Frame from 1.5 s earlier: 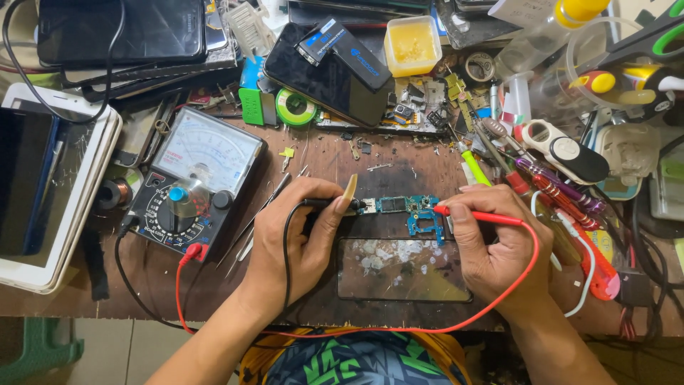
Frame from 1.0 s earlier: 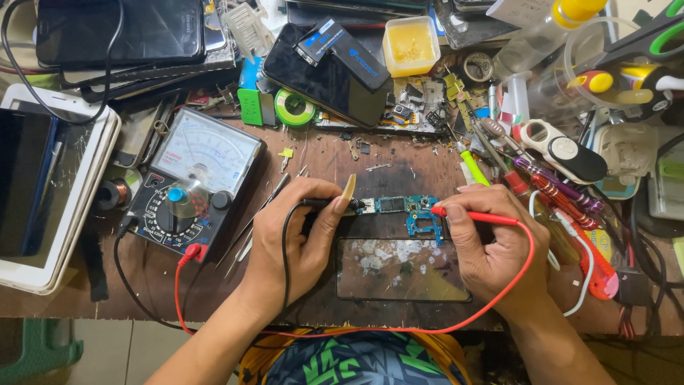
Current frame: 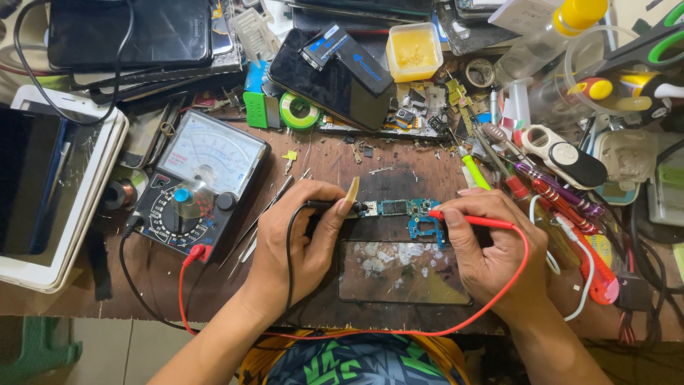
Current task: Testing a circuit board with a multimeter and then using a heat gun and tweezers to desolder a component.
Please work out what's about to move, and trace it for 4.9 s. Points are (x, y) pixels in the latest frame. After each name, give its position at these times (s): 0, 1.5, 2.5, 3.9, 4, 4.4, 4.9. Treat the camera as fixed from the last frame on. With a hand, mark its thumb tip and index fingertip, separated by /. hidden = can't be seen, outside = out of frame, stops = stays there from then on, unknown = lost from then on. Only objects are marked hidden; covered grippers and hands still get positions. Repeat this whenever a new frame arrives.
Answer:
right hand: (454, 207)/(443, 212) (442, 216)/(435, 211) stops

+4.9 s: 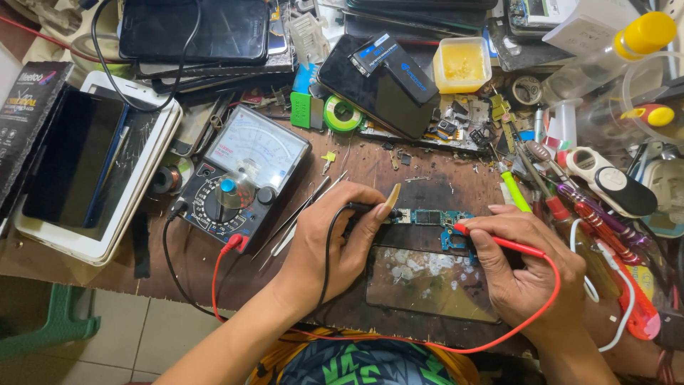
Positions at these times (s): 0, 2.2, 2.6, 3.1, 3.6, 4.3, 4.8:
red multimeter probe: (499, 242) (518, 242) (518, 245) (513, 242) (508, 243) (507, 245) (511, 239)
black multimeter probe: (373, 210) hidden (348, 333) (326, 229) (352, 221) stops
left hand: (385, 209)/(384, 208) (453, 374)/(453, 374) (381, 337)/(356, 292) (322, 219)/(347, 193) (362, 222)/(366, 210) (368, 219)/(365, 215) (365, 217)/(363, 216)
right hand: (478, 230)/(470, 225) (498, 233)/(488, 225) (498, 234)/(489, 226) (492, 231)/(485, 224) (487, 230)/(479, 223) (486, 234)/(478, 226) (494, 224)/(481, 221)

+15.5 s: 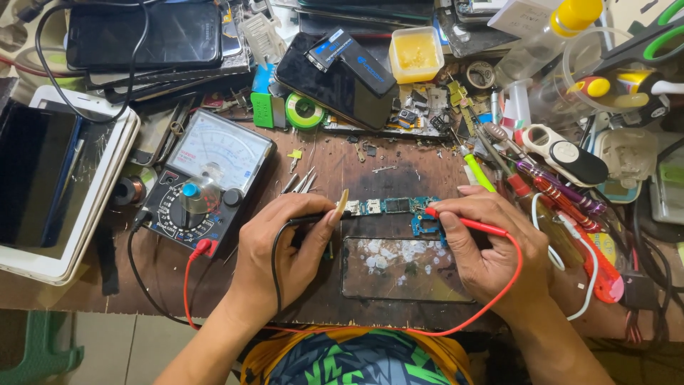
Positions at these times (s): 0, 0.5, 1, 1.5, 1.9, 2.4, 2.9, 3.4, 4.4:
red multimeter probe: (466, 222) (465, 222) (465, 222) (464, 222) (457, 249) (499, 243) (492, 258) stops
black multimeter probe: (320, 217) (319, 217) (319, 218) (319, 218) (324, 229) (319, 243) (316, 256) (312, 268) (312, 268)
perforated silver tweezers: (300, 199) (300, 199) (300, 199) (300, 199) (300, 199) (300, 199) (300, 199) (300, 199) (356, 333)
left hand: (334, 213)/(330, 213) (333, 215)/(329, 212) (334, 216)/(331, 213) (335, 215)/(331, 214) (329, 241)/(336, 230) (273, 286)/(326, 248) (284, 299)/(331, 246) (294, 341)/(276, 252) (54, 363)/(127, 322)
right hand: (448, 213)/(441, 208) (446, 215)/(439, 209) (446, 214)/(440, 208) (446, 213)/(440, 207) (451, 267)/(442, 244) (513, 263)/(484, 239) (499, 278)/(480, 247) (478, 286)/(480, 252) (412, 364)/(424, 318)

